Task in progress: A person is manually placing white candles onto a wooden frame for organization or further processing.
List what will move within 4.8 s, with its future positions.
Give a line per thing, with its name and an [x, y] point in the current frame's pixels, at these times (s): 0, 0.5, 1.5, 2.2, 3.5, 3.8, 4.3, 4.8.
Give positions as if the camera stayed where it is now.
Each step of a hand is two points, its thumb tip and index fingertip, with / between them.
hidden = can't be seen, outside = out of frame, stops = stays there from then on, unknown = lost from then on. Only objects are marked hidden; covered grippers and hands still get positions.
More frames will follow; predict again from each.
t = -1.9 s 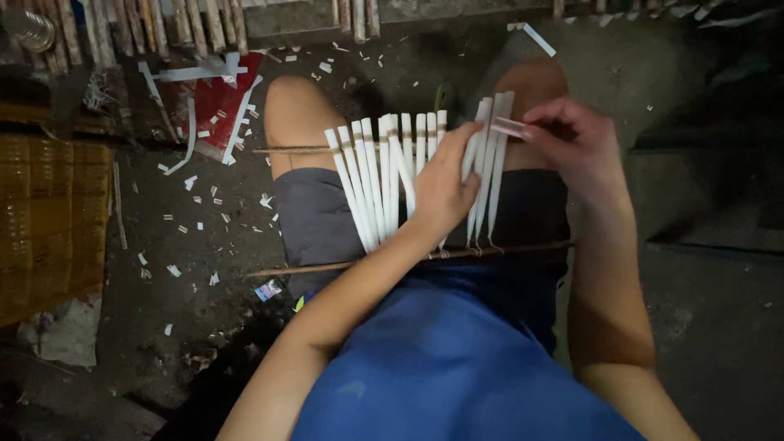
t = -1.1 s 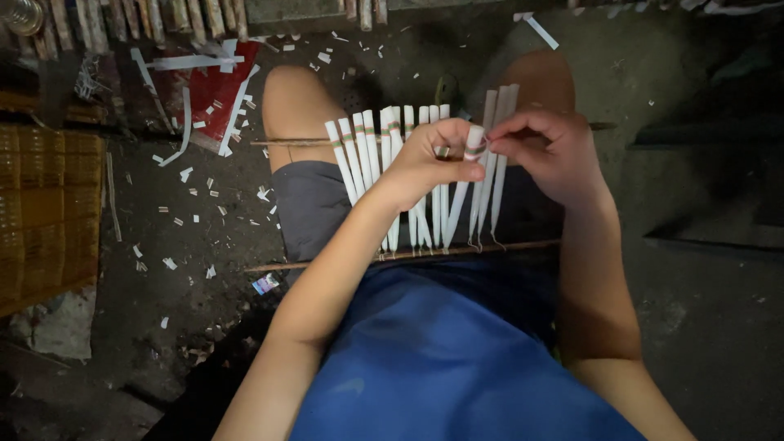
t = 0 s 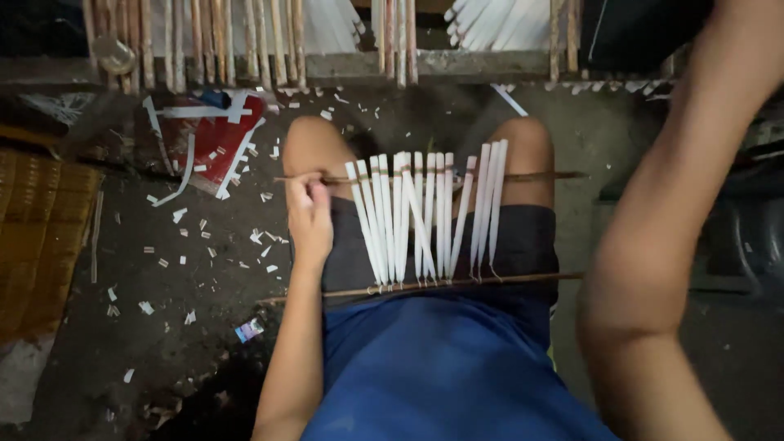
wooden rod of banded white candles: [424, 223] [424, 223] [424, 223] [424, 223] [414, 220] [424, 224] [424, 216] [441, 217]
small gold tape strip: hidden hidden [626, 75] [392, 203] [499, 180] [473, 191] [480, 204] hidden
left hand: [320, 188]/[320, 177] [317, 192]/[326, 182] [347, 181]/[343, 162] [369, 170]/[394, 159] [494, 204]/[494, 179] [487, 206]/[480, 185] [462, 220]/[481, 196] [423, 159]/[433, 131]

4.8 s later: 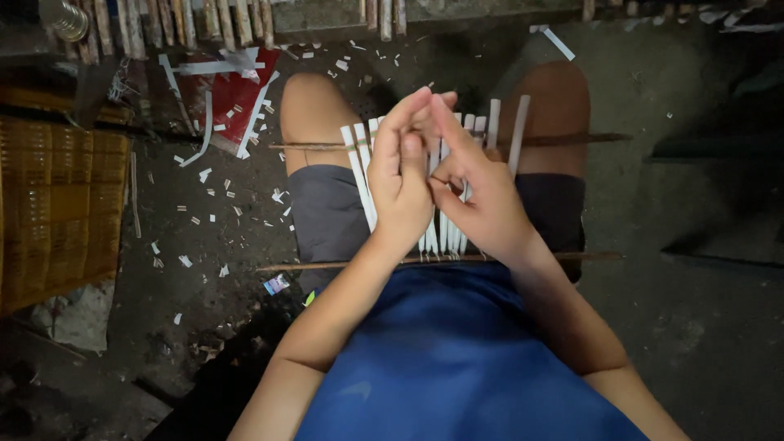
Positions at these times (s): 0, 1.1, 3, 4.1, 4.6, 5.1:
small gold tape strip: hidden [545, 138] [494, 116] stops
small gold tape strip: hidden hidden hidden [500, 130] [576, 132] [561, 145]
left hand: [411, 133]/[424, 96] [520, 176]/[531, 134] [452, 167]/[445, 186] [463, 143]/[479, 131] [534, 177]/[552, 120] [546, 175]/[556, 142]
right hand: [432, 185]/[443, 104] [560, 137]/[562, 121] unknown

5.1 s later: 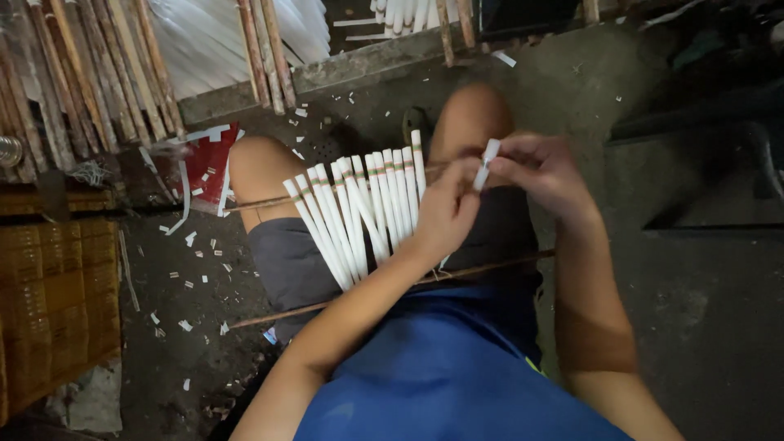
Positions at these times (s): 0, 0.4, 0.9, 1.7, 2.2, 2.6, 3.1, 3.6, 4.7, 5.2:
wooden rod of banded white candles: [380, 220] [372, 225] [356, 230] [286, 325] hidden outside outside outside [271, 52] [271, 52]
bundle of wooden rods with white candles: [266, 54] [266, 54] [266, 54] [266, 54] [266, 54] [266, 54] [266, 54] [266, 54] outside [230, 55]
small gold tape strip: [488, 160] [450, 184] [453, 182] hidden hidden hidden hidden hidden hidden hidden
left hand: [481, 191]/[482, 159] [464, 201]/[462, 175] [428, 188]/[439, 177] [274, 366]/[286, 266] [249, 223]/[265, 204] [328, 211]/[322, 186] [324, 213]/[319, 194] [324, 215]/[319, 198] [326, 210]/[322, 192] [222, 203]/[201, 185]
right hand: [489, 161]/[491, 151] [457, 183]/[463, 170] [439, 200]/[467, 161] [475, 280]/[499, 289] outside outside outside [404, 8]/outside outside unknown

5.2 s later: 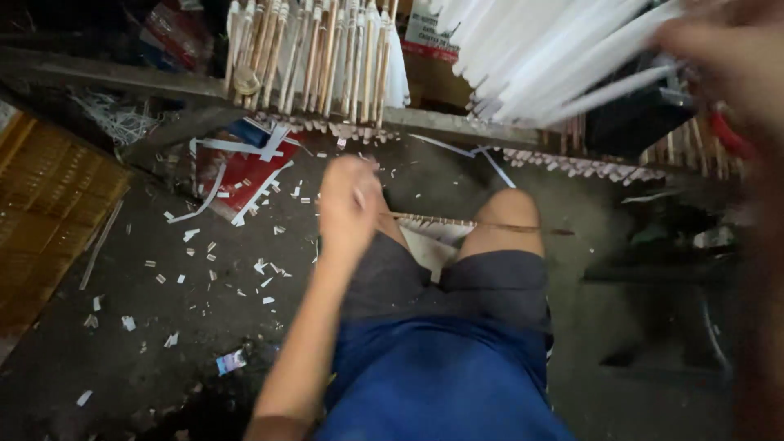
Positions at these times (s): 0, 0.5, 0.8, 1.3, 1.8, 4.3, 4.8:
bundle of wooden rods with white candles: [478, 91] [506, 151] [463, 196] [449, 216] [462, 218] [449, 220] [449, 220]
wooden rod of plain white candles: hidden hidden hidden hidden [450, 206] [456, 262] [454, 260]
left hand: [371, 183]/[365, 165] [294, 73]/[334, 72] [328, 174]/[344, 178] [383, 236]/[390, 194] [390, 223]/[381, 196] [400, 241]/[400, 232] [404, 216]/[405, 189]

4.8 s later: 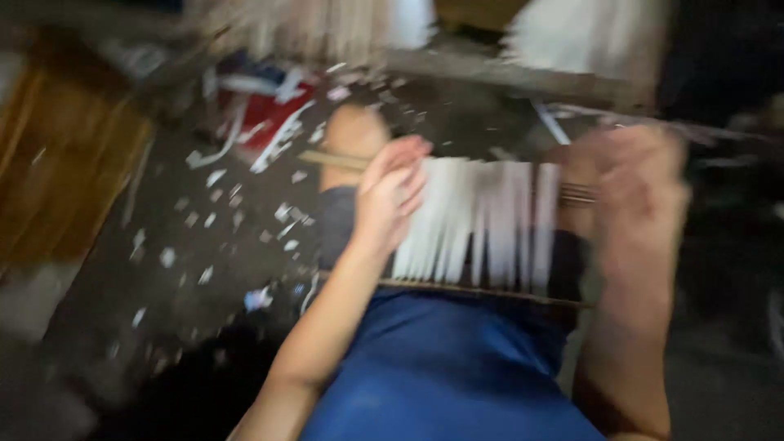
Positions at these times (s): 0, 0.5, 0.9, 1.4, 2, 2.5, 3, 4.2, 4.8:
small gold tape strip: hidden [405, 201] [457, 154] [424, 170] [393, 189] [398, 203] hidden [405, 166] [405, 166]
small gold tape strip: hidden hidden hidden hidden hidden hidden [366, 198] [433, 171] [404, 187]
left hand: [416, 176]/[419, 143] [370, 164]/[392, 143] [419, 186]/[415, 173] [420, 195]/[412, 171] [405, 202]/[400, 180] [402, 201]/[414, 188] [342, 162]/[351, 135] [429, 201]/[427, 170] [409, 198]/[407, 179]
right hand: [617, 165]/[611, 145] [399, 212]/[415, 215] [465, 167]/[461, 175] [439, 170]/[443, 168] [409, 186]/[419, 182] [383, 214]/[401, 129] [374, 201]/[382, 131] [429, 171]/[433, 161] [418, 182]/[420, 175]

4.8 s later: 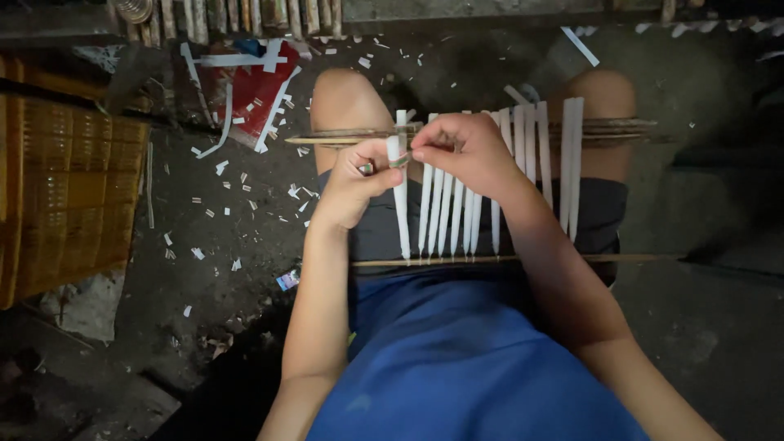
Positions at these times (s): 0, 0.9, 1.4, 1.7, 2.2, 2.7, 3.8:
small gold tape strip: hidden hidden hidden hidden hidden [410, 191] [450, 134]
left hand: [408, 171]/[402, 149] [365, 144]/[361, 161] [392, 151]/[388, 168] [399, 155]/[392, 174] [400, 161]/[399, 172] [384, 135]/[396, 106] [428, 177]/[422, 132]
right hand: [414, 152]/[415, 144] outside outside outside outside [436, 197]/[440, 210] [471, 126]/[474, 126]

